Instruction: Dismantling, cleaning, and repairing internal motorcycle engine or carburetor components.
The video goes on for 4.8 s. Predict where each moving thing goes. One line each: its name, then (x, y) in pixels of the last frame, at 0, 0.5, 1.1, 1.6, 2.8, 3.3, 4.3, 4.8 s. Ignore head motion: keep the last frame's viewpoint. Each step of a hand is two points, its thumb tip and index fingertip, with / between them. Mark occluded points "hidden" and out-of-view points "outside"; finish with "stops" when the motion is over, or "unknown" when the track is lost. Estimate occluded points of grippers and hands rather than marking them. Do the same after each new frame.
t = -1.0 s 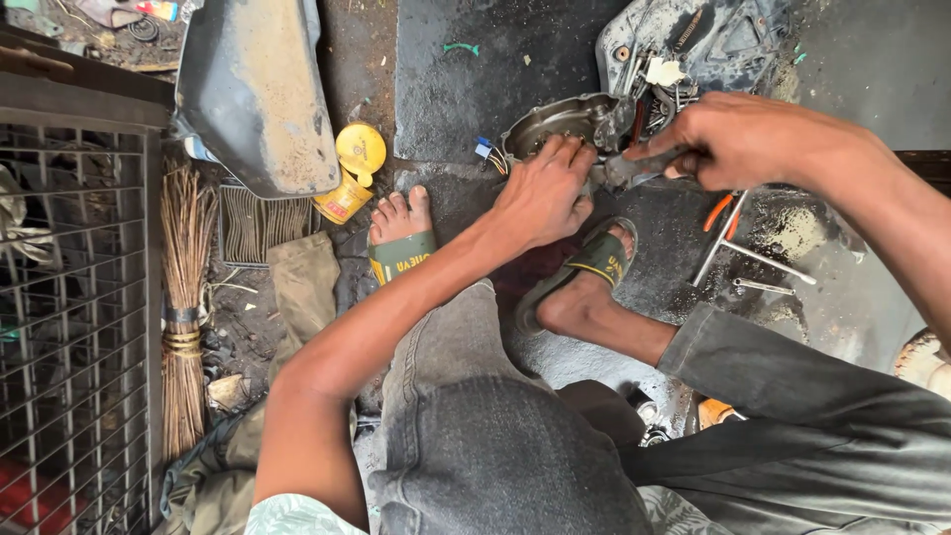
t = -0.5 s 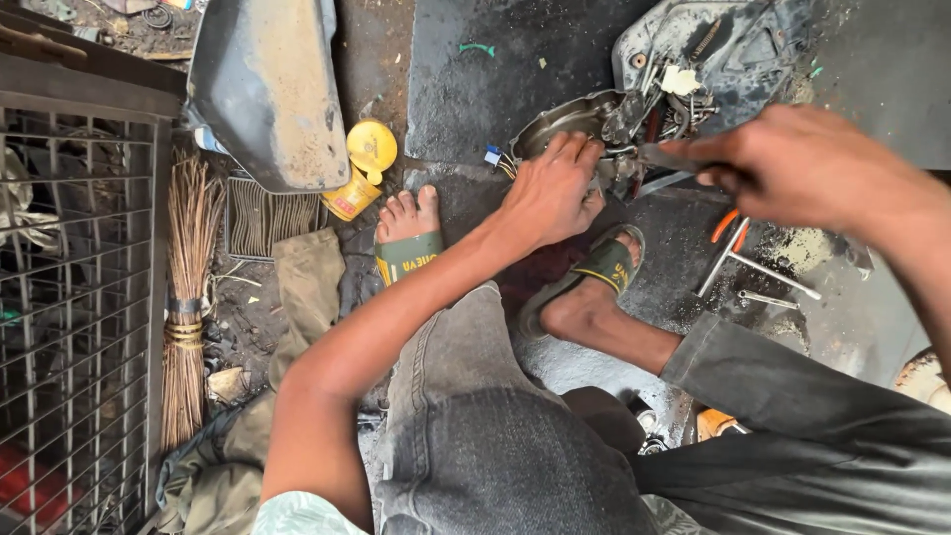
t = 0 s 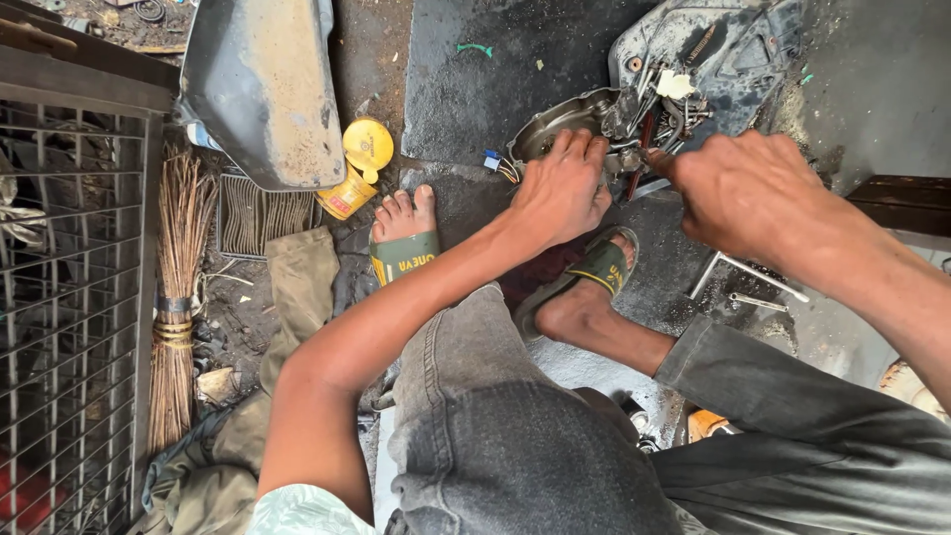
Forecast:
flat metal scraper blade: (655, 165) (656, 164) (645, 167) (639, 163) (658, 190) (637, 184) (643, 171) (656, 178)
left hand: (597, 191)/(599, 140) (596, 195)/(594, 151) (598, 197)/(594, 151) (593, 193)/(591, 151) (590, 224)/(592, 173) (590, 212)/(591, 162) stops
right hand: (707, 209)/(654, 154) (712, 213)/(659, 153) (685, 216)/(668, 186) (664, 224)/(659, 186) (700, 203)/(650, 178) (712, 210)/(639, 175) (721, 194)/(647, 160) (705, 198)/(653, 168)

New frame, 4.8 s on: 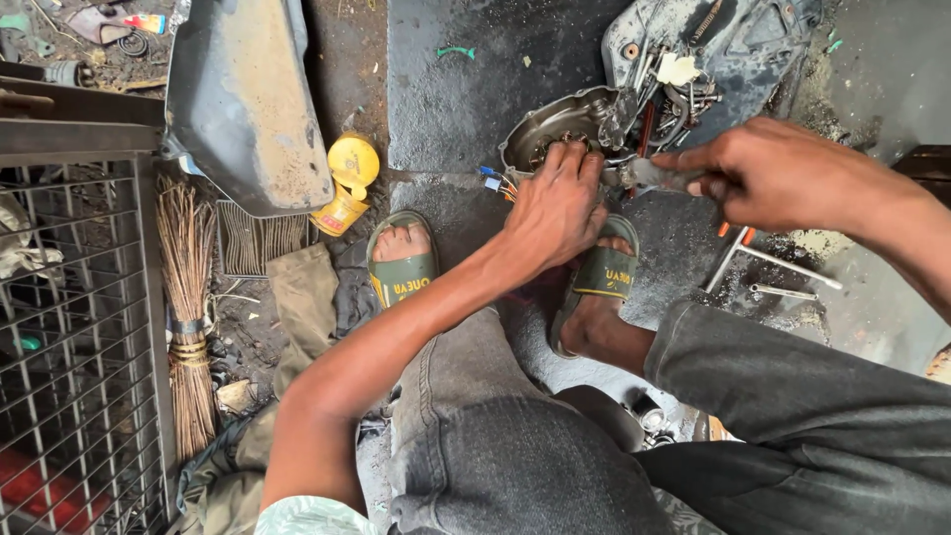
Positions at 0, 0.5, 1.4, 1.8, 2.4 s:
metal engine stator cover with wires: (566, 138) (567, 138) (565, 139) (573, 136) (588, 127)
flat metal scraper blade: (664, 175) (655, 172) (662, 177) (646, 173) (641, 191)
left hand: (595, 207)/(592, 154) (600, 205)/(596, 156) (598, 207)/(594, 157) (598, 199)/(593, 145) (593, 193)/(586, 134)
right hand: (718, 196)/(662, 164) (738, 204)/(662, 170) (716, 199)/(667, 165) (733, 209)/(655, 159) (672, 226)/(659, 197)

